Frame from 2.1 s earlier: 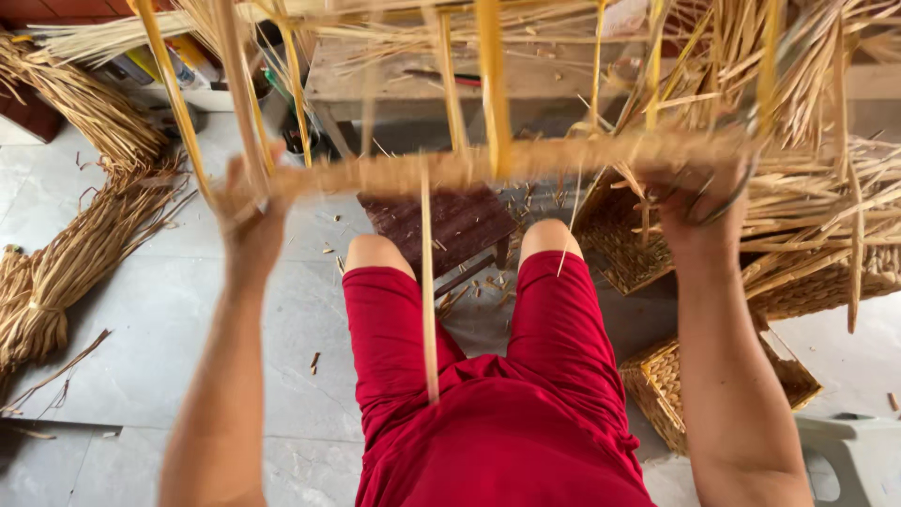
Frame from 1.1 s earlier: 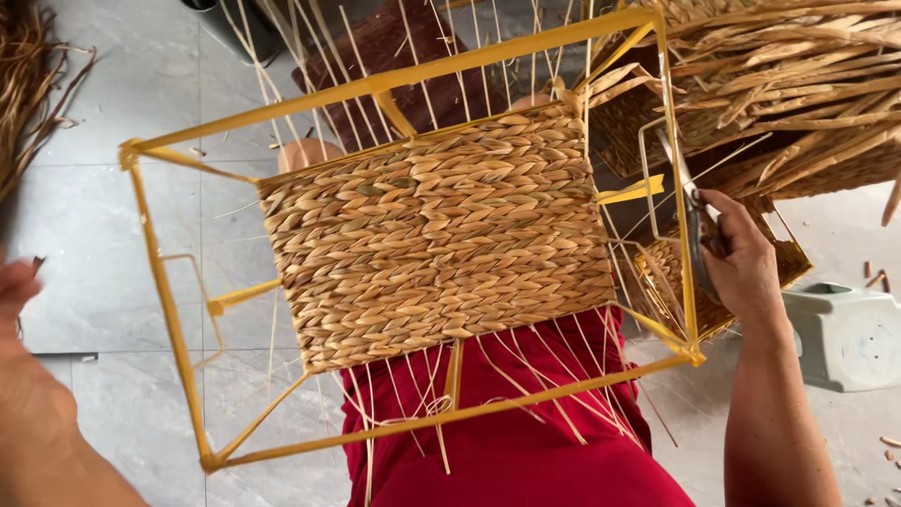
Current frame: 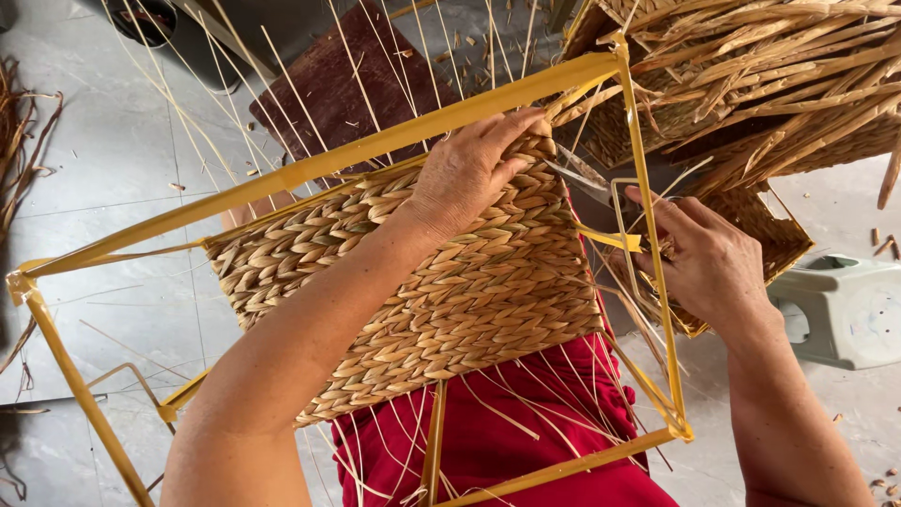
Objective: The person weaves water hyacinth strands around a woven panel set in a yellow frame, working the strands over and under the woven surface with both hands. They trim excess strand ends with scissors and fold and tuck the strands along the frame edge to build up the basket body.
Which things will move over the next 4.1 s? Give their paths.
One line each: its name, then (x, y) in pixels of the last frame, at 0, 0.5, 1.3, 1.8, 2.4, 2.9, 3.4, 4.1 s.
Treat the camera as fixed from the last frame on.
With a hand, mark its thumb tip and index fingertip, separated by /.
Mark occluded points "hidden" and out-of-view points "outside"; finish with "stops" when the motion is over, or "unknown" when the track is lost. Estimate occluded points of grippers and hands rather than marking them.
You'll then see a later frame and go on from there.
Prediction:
woven basket panel in yellow wire frame: (422, 282) (426, 277) (404, 266) (405, 261) (408, 251) (412, 245) (407, 246) (404, 253)
metal scissors: (608, 194) (612, 193) (614, 197) (613, 193) (676, 236) (783, 31) (772, 24) (772, 24)
bunch of water hyacinth weaving strands: (577, 104) (574, 106) (529, 157) (561, 231) (529, 211) (531, 205) (542, 178) (546, 157)
left hand: (527, 166)/(527, 131) (532, 129)/(530, 99) (509, 194)/(496, 161) (541, 368)/(540, 342) (465, 360)/(466, 337) (487, 341)/(478, 332) (527, 270)/(489, 266) (544, 185)/(531, 185)
right hand: (628, 260)/(632, 190) (629, 260)/(633, 190) (642, 261)/(633, 187) (637, 250)/(631, 182) (668, 251)/(678, 191) (737, 72)/(800, 16) (678, 48)/(690, 17) (571, 111)/(567, 100)

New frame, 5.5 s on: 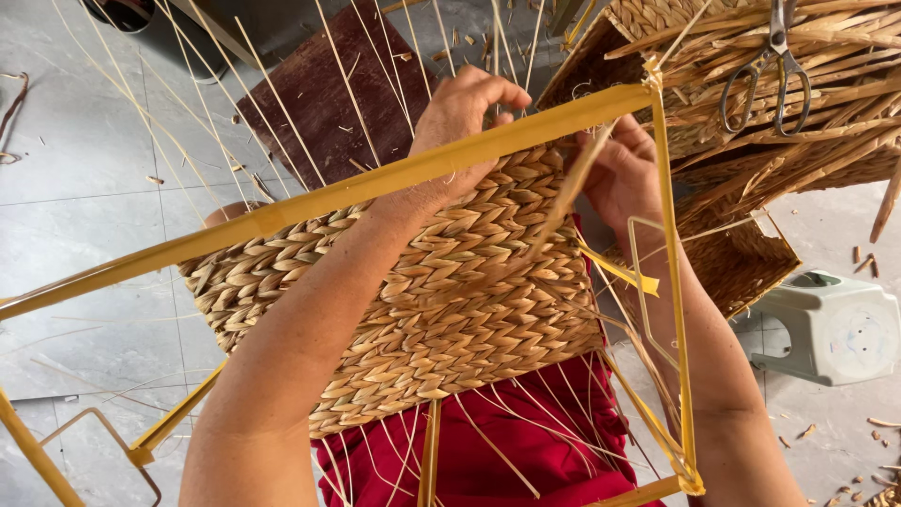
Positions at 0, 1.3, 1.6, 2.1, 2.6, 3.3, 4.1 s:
woven basket panel in yellow wire frame: (405, 289) (380, 102) (362, 150) (386, 135) (367, 149) (362, 181) (380, 193)
bunch of water hyacinth weaving strands: (566, 197) (597, 393) (597, 393) (597, 393) (597, 393) (597, 393) (673, 351)
left hand: (516, 123)/(522, 103) (380, 327)/(382, 286) (416, 338)/(416, 321) (445, 294)/(448, 294) (500, 282)/(513, 276) (445, 310)/(477, 290) (507, 301)/(519, 296)
right hand: (598, 134)/(595, 123) (521, 211)/(508, 197) (481, 282)/(448, 307) (502, 230)/(495, 250) (512, 219)/(495, 240) (578, 297)/(579, 276) (773, 363)/(757, 366)

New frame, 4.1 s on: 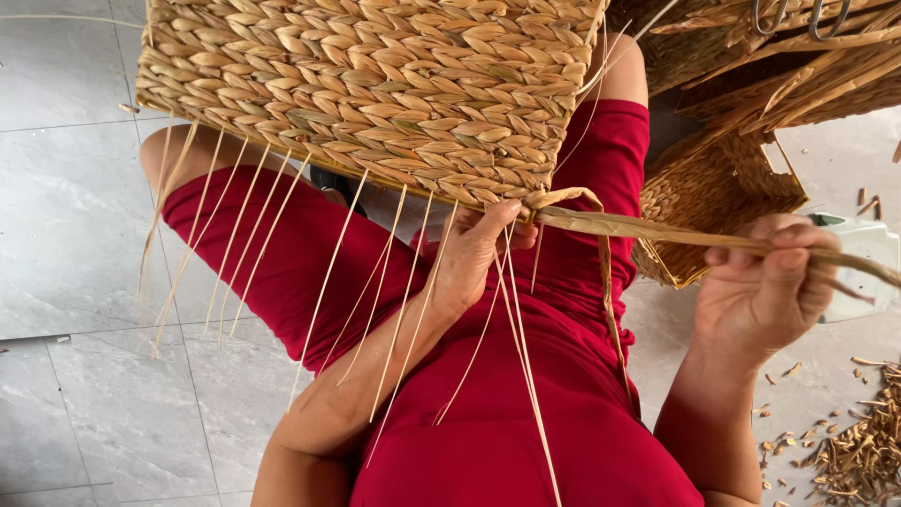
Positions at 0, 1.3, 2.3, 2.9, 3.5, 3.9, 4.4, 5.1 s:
woven basket panel in yellow wire frame: (373, 77) (362, 77) (350, 82) (361, 81) (358, 77) (343, 64) (333, 65) (335, 67)
bunch of water hyacinth weaving strands: (690, 237) (673, 265) (618, 306) (654, 214) (679, 121) (679, 151) (684, 126) (688, 119)
left hand: (511, 202)/(523, 201) (518, 212)/(529, 210) (518, 223)/(525, 211) (527, 218)/(532, 196) (583, 163)/(585, 141) (570, 161)/(568, 147) (562, 162)/(561, 144) (566, 146)/(562, 131)
right hand: (793, 252)/(776, 256) (884, 262)/(862, 222) (566, 268)/(580, 238) (575, 212)/(573, 195) (606, 122)/(615, 112) (625, 153)/(630, 146) (647, 149)/(656, 136) (633, 138)/(633, 133)

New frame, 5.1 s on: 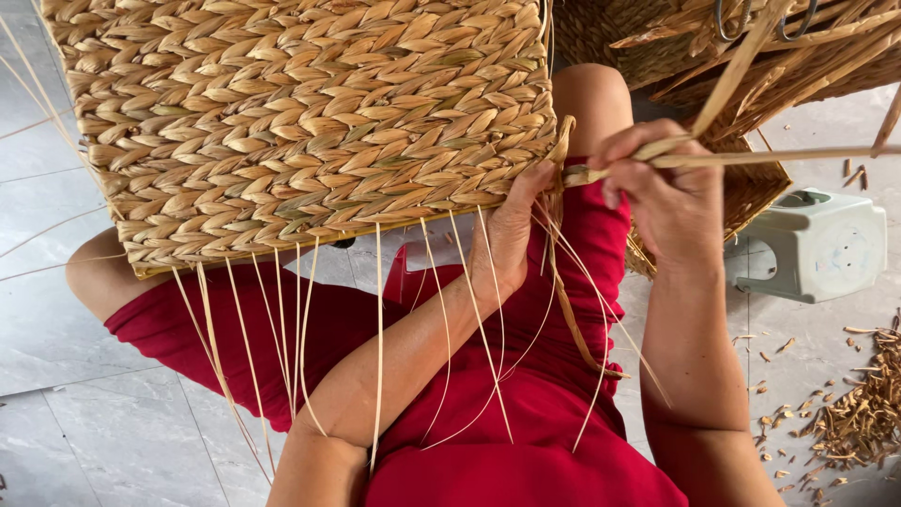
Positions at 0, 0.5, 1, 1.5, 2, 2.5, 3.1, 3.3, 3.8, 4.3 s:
bunch of water hyacinth weaving strands: (662, 152) (664, 141) (662, 142) (558, 138) (579, 97) (543, 143) (614, 146) (645, 134) (673, 166) (664, 163)
left hand: (547, 170)/(542, 151) (514, 220)/(528, 198) (502, 161)/(536, 166) (525, 173)/(539, 175) (535, 195)/(537, 178) (544, 185)/(546, 170) (539, 192)/(537, 175) (527, 207)/(531, 183) (512, 212)/(516, 191) (519, 209)/(521, 185)
right hand: (612, 161)/(611, 155) (638, 150)/(632, 140) (636, 159)/(623, 155) (592, 160)/(581, 134) (597, 148)/(590, 127) (573, 164)/(591, 152) (617, 151)/(621, 128) (659, 160)/(649, 123) (699, 153)/(705, 150) (626, 187)/(614, 186)

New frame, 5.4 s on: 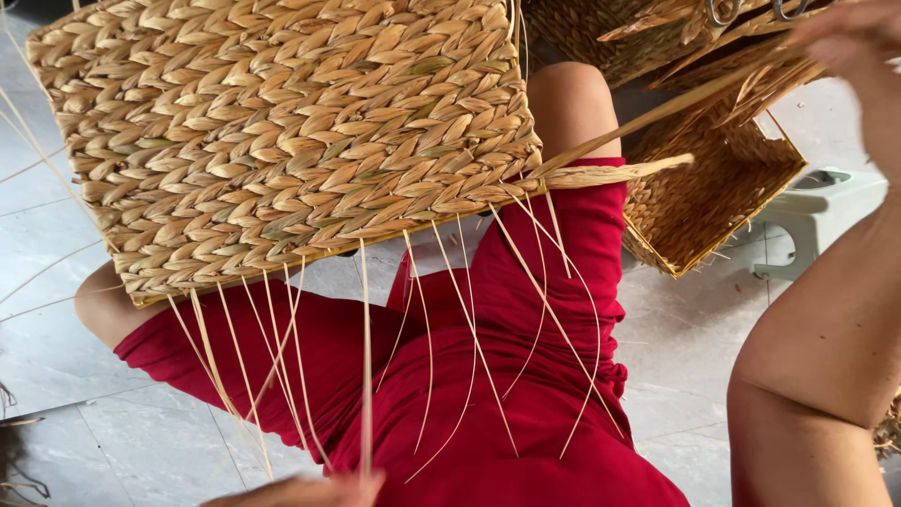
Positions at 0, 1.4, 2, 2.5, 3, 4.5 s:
woven basket panel in yellow wire frame: (296, 134) (287, 111) (283, 99) outside outside outside
bunch of water hyacinth weaving strands: (626, 169) (625, 152) (647, 95) hidden hidden hidden
left hand: (368, 465)/(393, 428) (542, 156)/(543, 152) (533, 154)/(539, 144) outside unknown
right hand: (819, 56)/(809, 47) (567, 190)/(549, 176) (557, 200)/(562, 168) (413, 176)/(426, 88) outside outside

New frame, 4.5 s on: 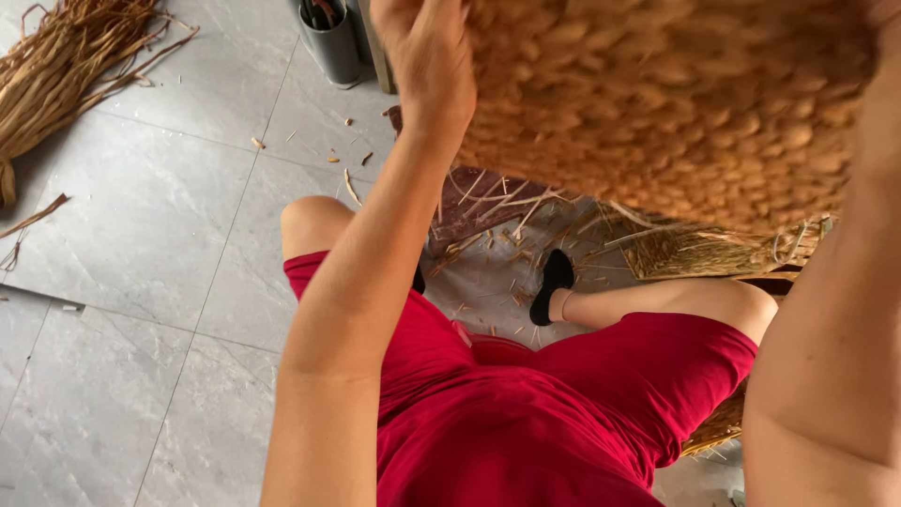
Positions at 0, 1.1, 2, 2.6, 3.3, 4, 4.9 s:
woven basket panel in yellow wire frame: (655, 106) (569, 212) (566, 205) (567, 208) (562, 215) (569, 216) (559, 216)
bunch of water hyacinth weaving strands: hidden (401, 126) (348, 101) (382, 86) (523, 129) (537, 120) (384, 126)
left hand: outside (426, 157)/(425, 150) (419, 147)/(412, 135) (417, 158)/(412, 149) (405, 148)/(404, 140) (422, 135)/(425, 130) (427, 133)/(417, 134)
right hand: (797, 24)/(816, 38) (600, 141)/(615, 141) (547, 140)/(566, 104) (409, 118)/(416, 101) (488, 138)/(484, 138) (517, 118)/(515, 110) (461, 110)/(445, 94)

